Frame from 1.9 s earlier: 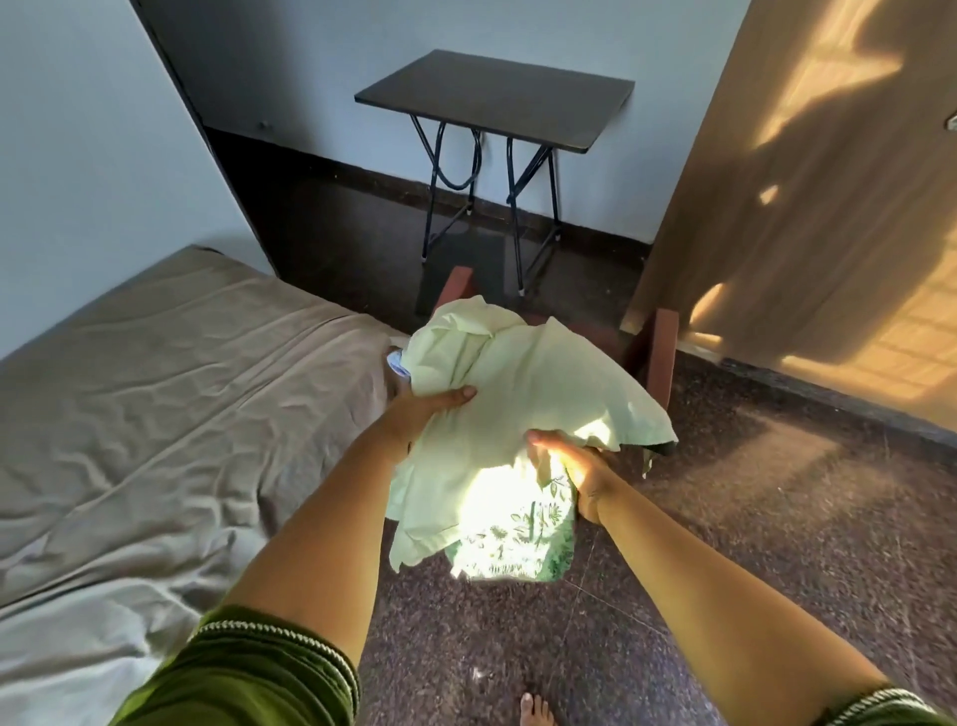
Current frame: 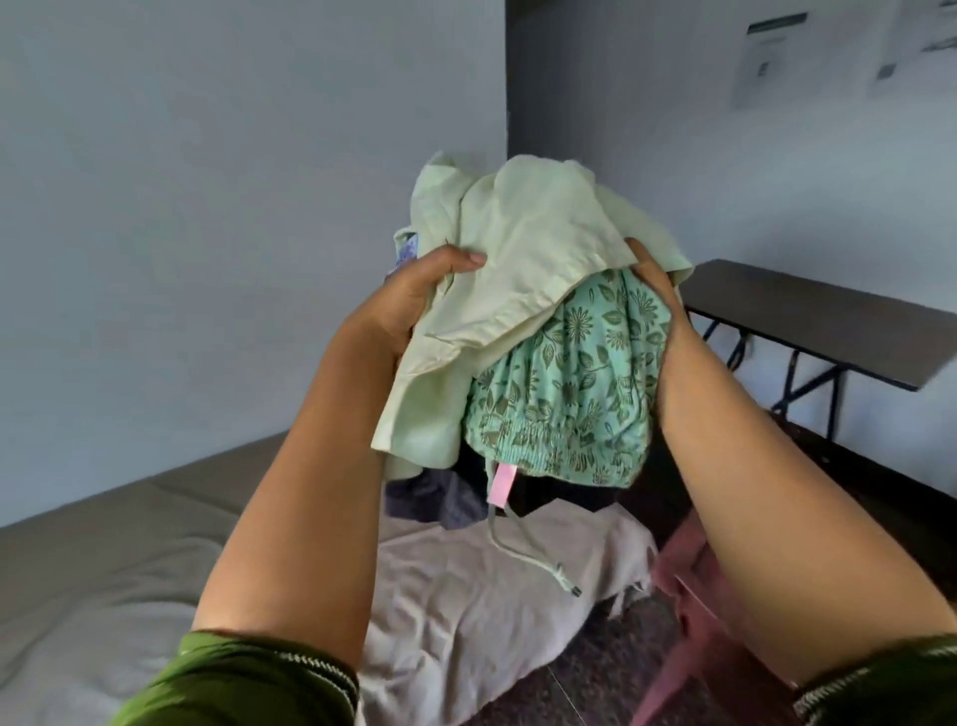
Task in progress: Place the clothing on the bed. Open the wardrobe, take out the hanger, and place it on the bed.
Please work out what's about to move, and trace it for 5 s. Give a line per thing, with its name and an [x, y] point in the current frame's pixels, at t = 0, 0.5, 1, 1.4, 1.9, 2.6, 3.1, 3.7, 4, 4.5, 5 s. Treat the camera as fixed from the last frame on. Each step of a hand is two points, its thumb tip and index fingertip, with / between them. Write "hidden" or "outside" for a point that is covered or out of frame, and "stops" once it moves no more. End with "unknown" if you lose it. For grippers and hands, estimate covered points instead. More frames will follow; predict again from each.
pale green button-up shirt: [508, 262] [442, 397] [464, 394] [476, 490] [472, 490] [472, 490] [472, 490] hidden hidden hidden hidden
pile of floral and dark clothes: [553, 389] [477, 442] [502, 417] [538, 548] [540, 553] [540, 553] [540, 553] hidden hidden hidden hidden
left hand: [487, 270]/[496, 251] [431, 379]/[434, 378] [447, 356]/[436, 359] [460, 474]/[434, 480] [476, 471]/[452, 467] [658, 506]/[658, 501] outside outside outside outside outside

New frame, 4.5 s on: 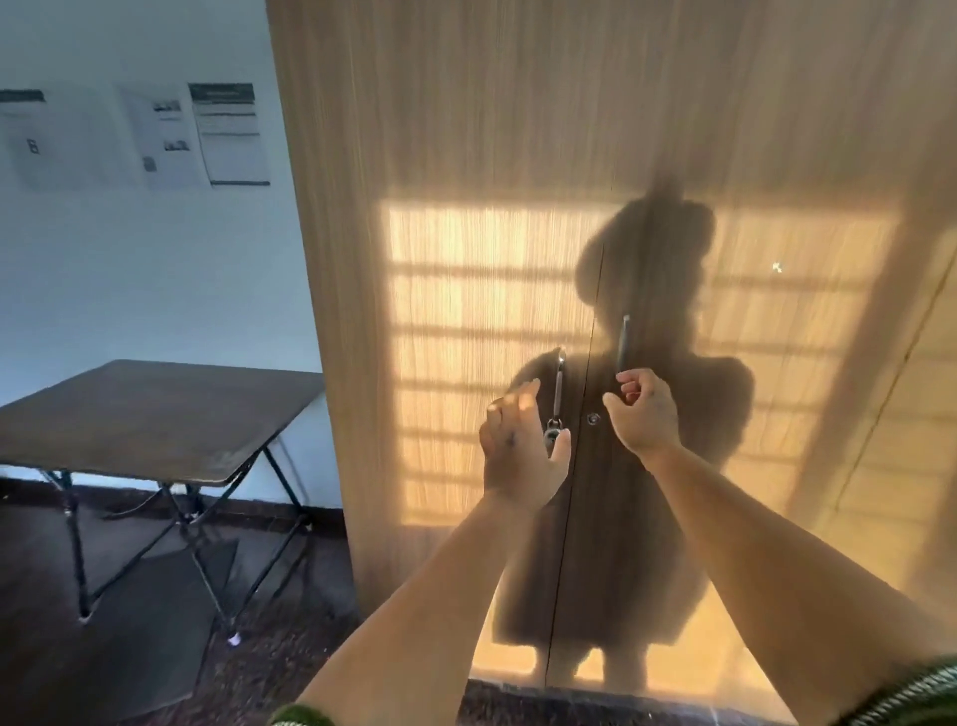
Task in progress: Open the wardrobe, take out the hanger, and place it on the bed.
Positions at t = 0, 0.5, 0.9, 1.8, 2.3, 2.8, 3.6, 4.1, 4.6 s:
wooden wardrobe door: [740, 359] [744, 332] [771, 366] outside outside outside [830, 459] [830, 459] hidden
wooden wardrobe door: [449, 344] [449, 344] [449, 344] [449, 344] [449, 344] [449, 344] [448, 324] [440, 328] [395, 343]
left hand: [563, 430]/[532, 386] [598, 364]/[576, 329] [628, 344]/[640, 358] [921, 456]/outside outside [938, 442]/[928, 445] [551, 369]/[542, 362] [565, 375]/[576, 377] [487, 432]/[513, 446]
right hand: [609, 394]/[618, 380] [607, 342]/[613, 336] [627, 372]/[654, 372] outside outside outside [565, 338]/[582, 320] [565, 352]/[573, 358] [506, 420]/[522, 426]

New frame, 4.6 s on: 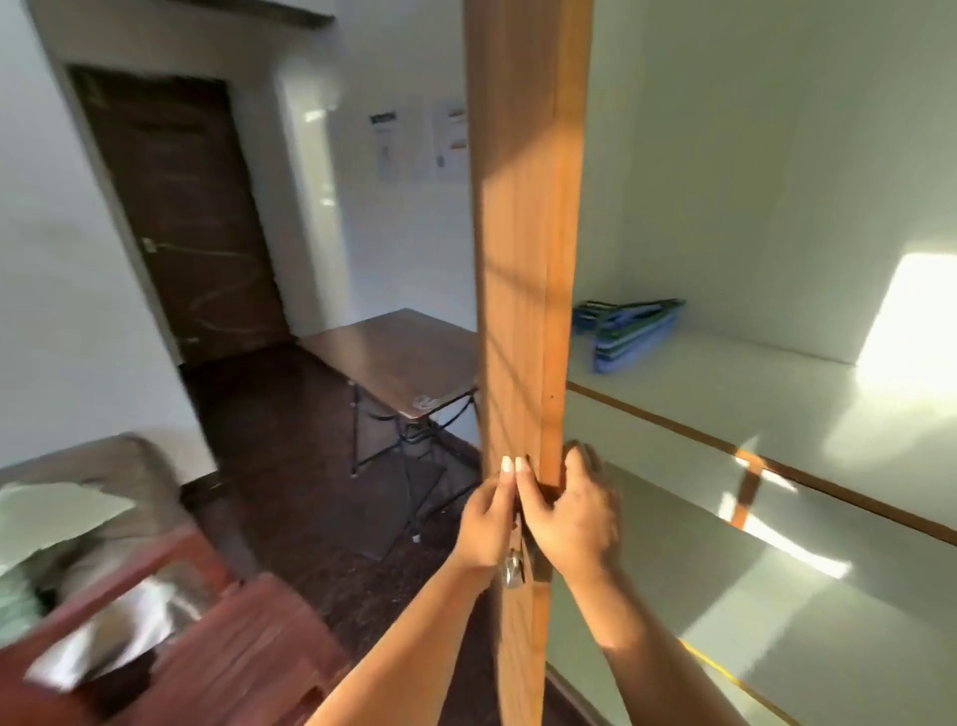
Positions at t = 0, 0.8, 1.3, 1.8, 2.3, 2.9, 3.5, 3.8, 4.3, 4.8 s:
wooden wardrobe door: [523, 344] [384, 308] [376, 363] [378, 348] [450, 317] stops
bunch of blue and green hangers: [625, 326] [625, 326] [625, 326] [625, 326] [625, 326] [625, 326] [622, 321] [626, 323] [619, 325] [588, 352]
left hand: [513, 464]/[545, 493] [222, 319]/[265, 325] [205, 319]/[213, 316] [215, 340]/[219, 350] [411, 358]/[382, 317] [596, 337]/[569, 340] [626, 323]/[618, 342] [618, 340]/[614, 336] [611, 341]/[602, 338] [567, 374]/[558, 377]
right hand: [521, 460]/[555, 475] [254, 453]/[294, 447] [226, 457]/[254, 416] [288, 448]/[279, 409] [459, 410]/[474, 385] [656, 352]/[665, 369] [628, 333]/[634, 340] [640, 340]/[638, 343] [630, 320]/[634, 335] [652, 297]/[651, 308]

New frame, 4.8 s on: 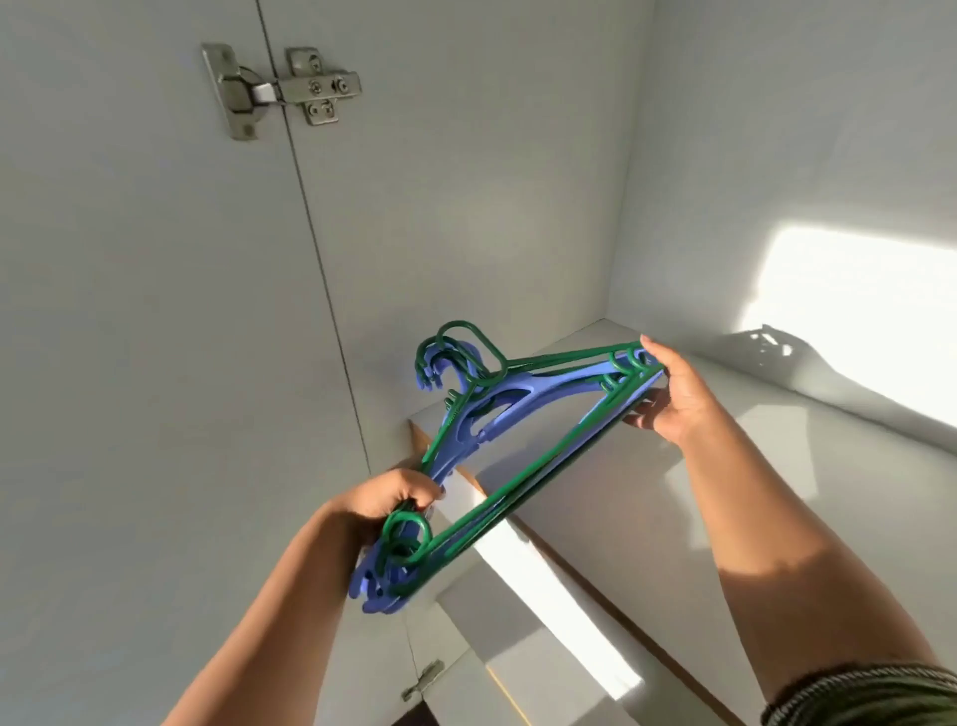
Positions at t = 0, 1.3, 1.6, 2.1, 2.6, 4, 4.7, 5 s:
bunch of blue and green hangers: [501, 442] hidden hidden hidden hidden outside outside outside

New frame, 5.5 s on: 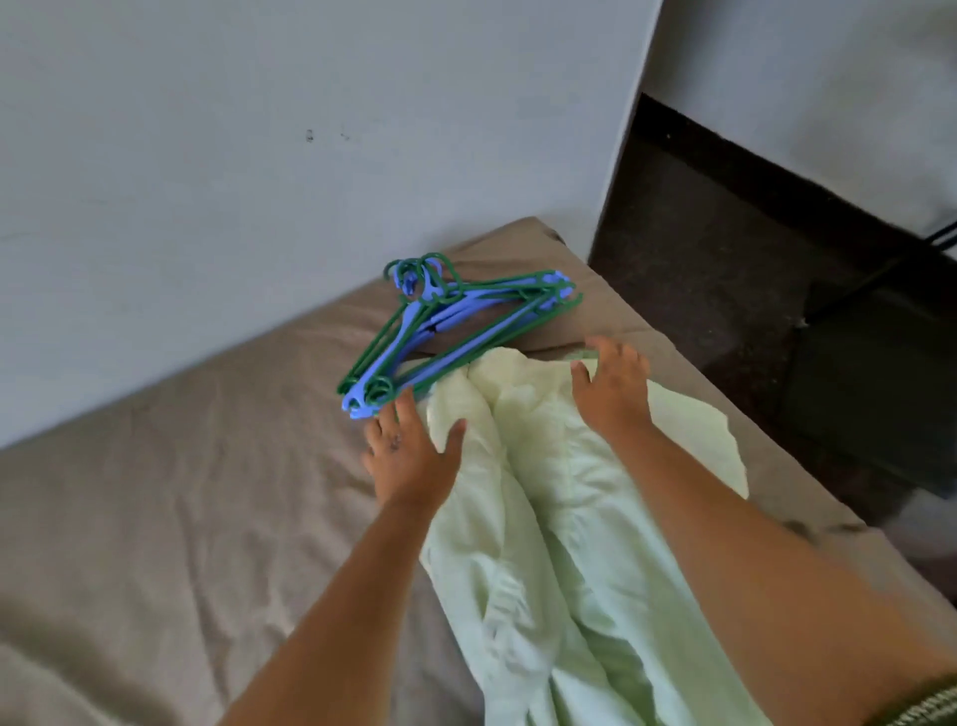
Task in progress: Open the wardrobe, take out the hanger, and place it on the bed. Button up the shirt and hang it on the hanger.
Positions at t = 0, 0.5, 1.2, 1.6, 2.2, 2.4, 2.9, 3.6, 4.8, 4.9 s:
pale green button-up shirt: [561, 524] [561, 524] [560, 509] [462, 491] outside outside outside [13, 681] [342, 601] [348, 598]
left hand: [464, 425]/[406, 394] outside/[477, 672] outside unknown
right hand: [575, 361]/[589, 348] outside/[745, 673] outside unknown

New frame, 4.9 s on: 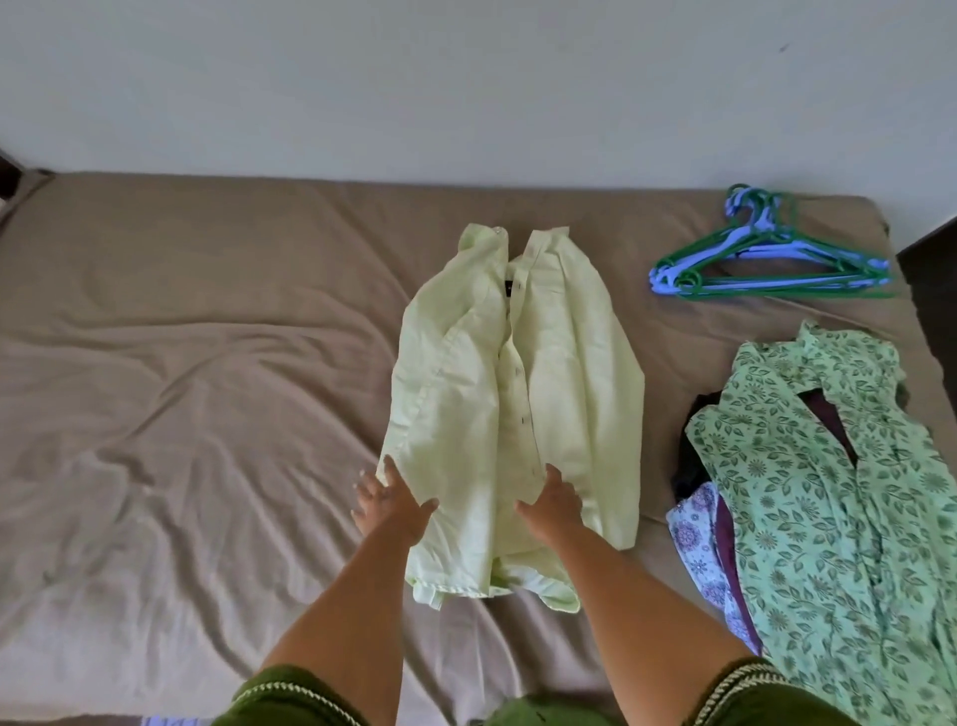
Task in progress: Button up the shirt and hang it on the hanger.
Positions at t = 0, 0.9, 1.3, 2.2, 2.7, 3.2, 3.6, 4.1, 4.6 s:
pale green button-up shirt: [511, 412] [501, 401] [505, 445] [498, 432] [501, 434] [500, 429] stops
left hand: [435, 499]/[378, 456] [399, 477]/[400, 460] [391, 596]/[375, 560] [441, 356]/[445, 325] [479, 368]/[481, 373] [494, 363]/[495, 368] [492, 355]/[494, 356] [491, 353]/[495, 360] [488, 371]/[493, 377]
right hand: [518, 499]/[553, 465] [513, 495]/[506, 486] [480, 556]/[491, 552] [501, 372]/[522, 365] [523, 372]/[525, 378] [507, 366]/[499, 373] [505, 358]/[500, 365] [495, 364]/[497, 359] [495, 371]/[501, 378]

